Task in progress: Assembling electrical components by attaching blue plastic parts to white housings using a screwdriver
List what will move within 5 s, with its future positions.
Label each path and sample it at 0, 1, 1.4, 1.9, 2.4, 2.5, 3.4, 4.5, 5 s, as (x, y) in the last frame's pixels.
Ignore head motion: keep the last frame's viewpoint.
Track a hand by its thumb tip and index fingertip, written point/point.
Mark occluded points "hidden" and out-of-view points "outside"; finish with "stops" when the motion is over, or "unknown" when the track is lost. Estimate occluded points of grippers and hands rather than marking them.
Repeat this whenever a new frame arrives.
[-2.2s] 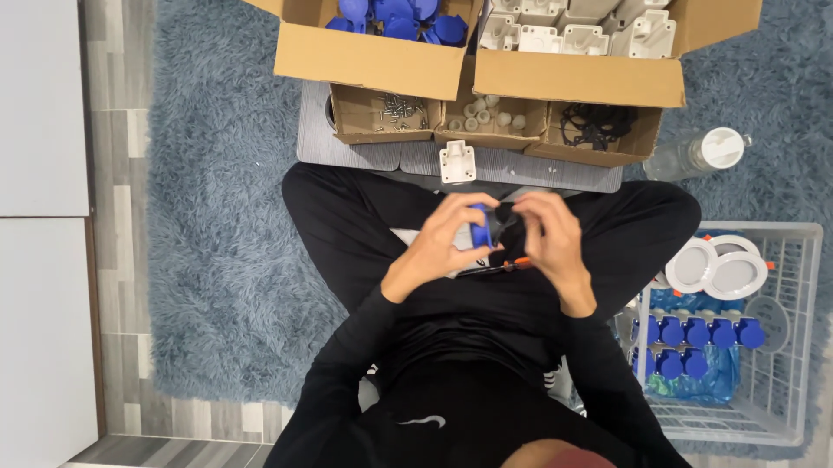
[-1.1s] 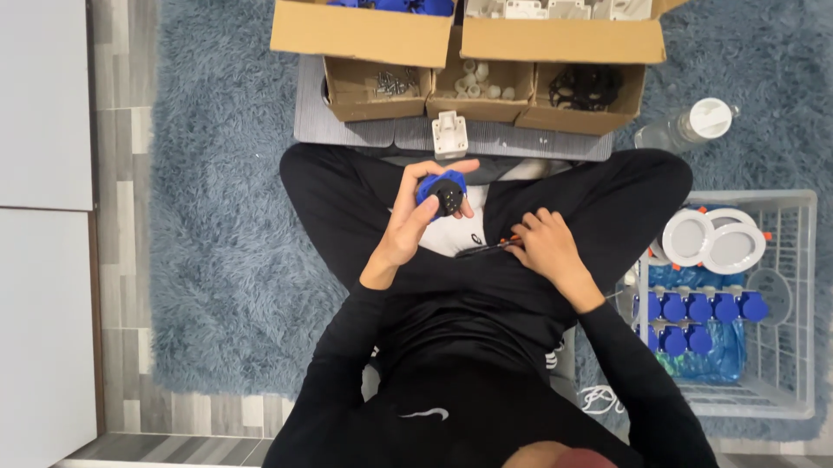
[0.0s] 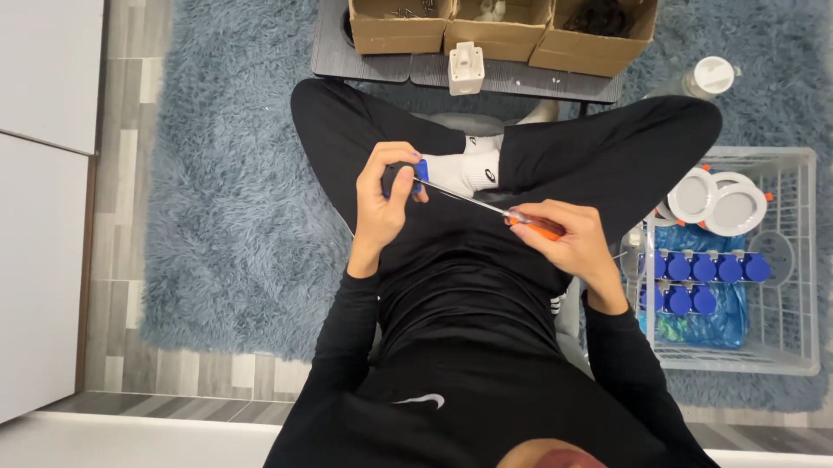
blue socket with flip lid and black back: (405, 178) (400, 194) (403, 187) (407, 190) (401, 187) (403, 187) (403, 180) (402, 174) (411, 174)
orange-handled screwdriver: (495, 211) (491, 223) (491, 221) (491, 224) (478, 227) (481, 225) (478, 219) (479, 223) (482, 229)
left hand: (405, 165)/(418, 161) (418, 176)/(417, 185) (421, 168)/(417, 178) (426, 171)/(422, 184) (420, 163)/(419, 181) (423, 164)/(420, 181) (421, 159)/(416, 176) (426, 153)/(419, 172) (437, 155)/(427, 175)
right hand: (513, 228)/(514, 213) (507, 236)/(505, 221) (506, 237)/(504, 223) (507, 238)/(504, 225) (499, 243)/(487, 235) (497, 241)/(490, 229) (491, 236)/(490, 218) (492, 240)/(491, 226) (504, 238)/(488, 250)

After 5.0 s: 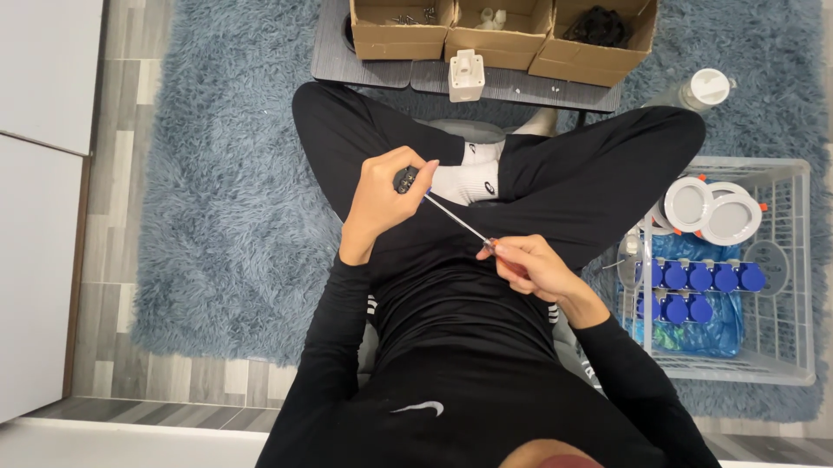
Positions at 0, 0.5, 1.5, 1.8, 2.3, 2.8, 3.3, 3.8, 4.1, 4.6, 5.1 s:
right hand: (502, 245)/(485, 257) (494, 250)/(475, 269) (494, 248)/(485, 238) (497, 247)/(496, 231) (503, 249)/(487, 251) (491, 252)/(486, 238) (491, 248)/(490, 232) (494, 251)/(481, 250) (490, 245)/(490, 227) stops

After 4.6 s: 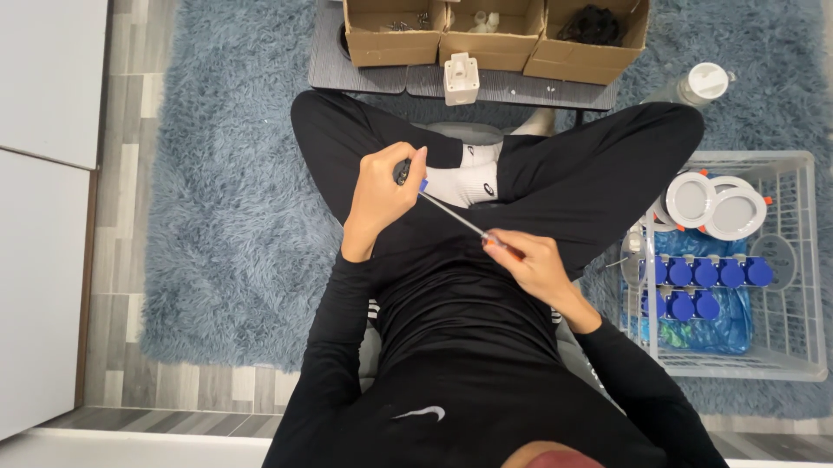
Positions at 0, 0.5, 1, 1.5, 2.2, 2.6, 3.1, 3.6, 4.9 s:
blue socket with flip lid and black back: (407, 174) (407, 177) (405, 175) (409, 159) (471, 192) (474, 198) (477, 207) (474, 210) (473, 212)
left hand: (426, 150)/(421, 176) (427, 152)/(422, 175) (427, 152)/(421, 172) (441, 170)/(421, 133) (468, 165)/(488, 174) (461, 166)/(487, 184) (468, 178)/(494, 208) (468, 181)/(490, 212) (466, 173)/(492, 195)
right hand: (490, 248)/(488, 232) (493, 247)/(492, 233) (496, 244)/(494, 229) (484, 253)/(483, 237) (457, 210)/(475, 166) (464, 221)/(480, 178) (519, 190)/(497, 196) (498, 226)/(490, 198) (458, 243)/(481, 191)

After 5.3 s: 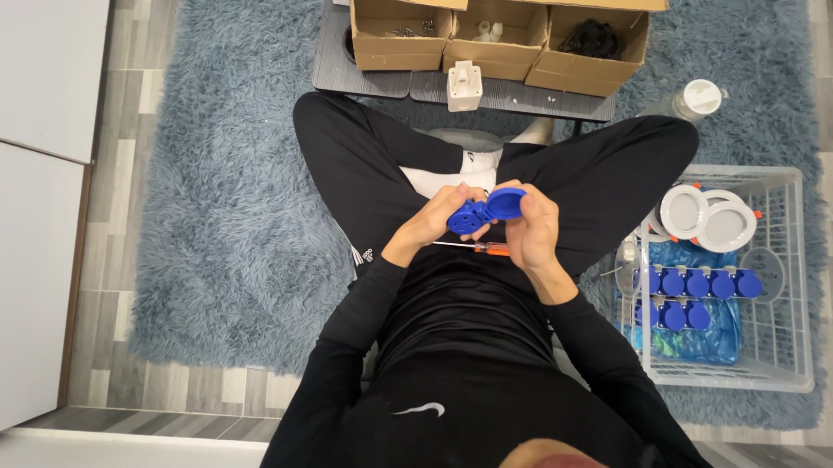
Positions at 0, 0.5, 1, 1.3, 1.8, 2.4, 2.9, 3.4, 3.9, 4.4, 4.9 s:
blue socket with flip lid and black back: (478, 212) (472, 214) (475, 213) (474, 211) (472, 213) (475, 209) (476, 182) (489, 183) (488, 176) (483, 179) (464, 149)
left hand: (467, 184)/(486, 221) (461, 172)/(486, 208) (468, 176)/(488, 205) (468, 179)/(487, 215) (462, 167)/(486, 200) (466, 172)/(488, 191) (492, 202)/(490, 155) (497, 211)/(494, 148) (489, 195)/(488, 149) (480, 182)/(490, 150) (459, 113)/(483, 129)
right hand: (527, 193)/(496, 200) (463, 244)/(482, 196) (468, 246)/(485, 194) (507, 230)/(490, 195) (463, 243)/(486, 191) (460, 233)/(485, 184) (493, 208)/(500, 162) (496, 196)/(508, 166) (501, 187)/(506, 152) (487, 192)/(494, 172) (508, 161)/(511, 140)

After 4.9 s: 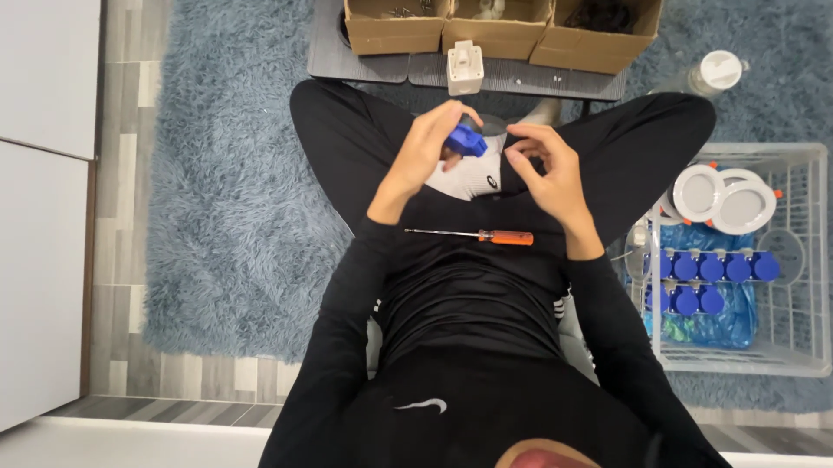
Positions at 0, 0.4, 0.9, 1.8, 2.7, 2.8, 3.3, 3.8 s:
white plastic housing: (465, 68) (465, 68) (465, 68) (473, 72) (474, 82) stops
left hand: (457, 103)/(483, 119) (460, 45)/(460, 40) (444, 66)/(431, 54) (483, 90)/(469, 46) (485, 97)/(480, 66) stops
right hand: (510, 151)/(513, 129) (520, 154)/(518, 145) (510, 112)/(517, 96) (499, 73)/(502, 73) (481, 65)/(474, 67) stops

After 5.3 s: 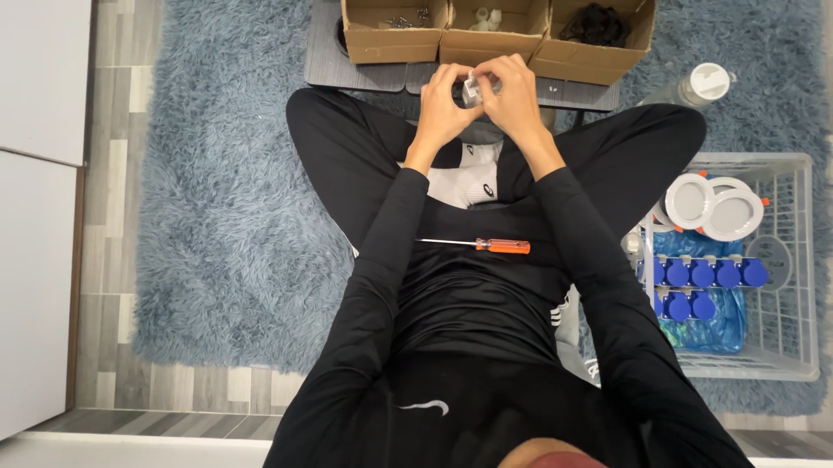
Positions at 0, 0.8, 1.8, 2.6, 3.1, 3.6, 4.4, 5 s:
left hand: (489, 102)/(476, 78) (488, 101)/(475, 79) (484, 102)/(474, 80) (484, 103)/(473, 80) (483, 102)/(473, 80) (484, 102)/(474, 81) (482, 103)/(474, 53) (487, 102)/(480, 65)
right hand: (481, 75)/(474, 79) (480, 76)/(473, 78) (480, 79)/(471, 79) (481, 78)/(472, 77) (482, 79)/(472, 76) (480, 77)/(471, 76) (511, 49)/(504, 49) (507, 58)/(502, 57)

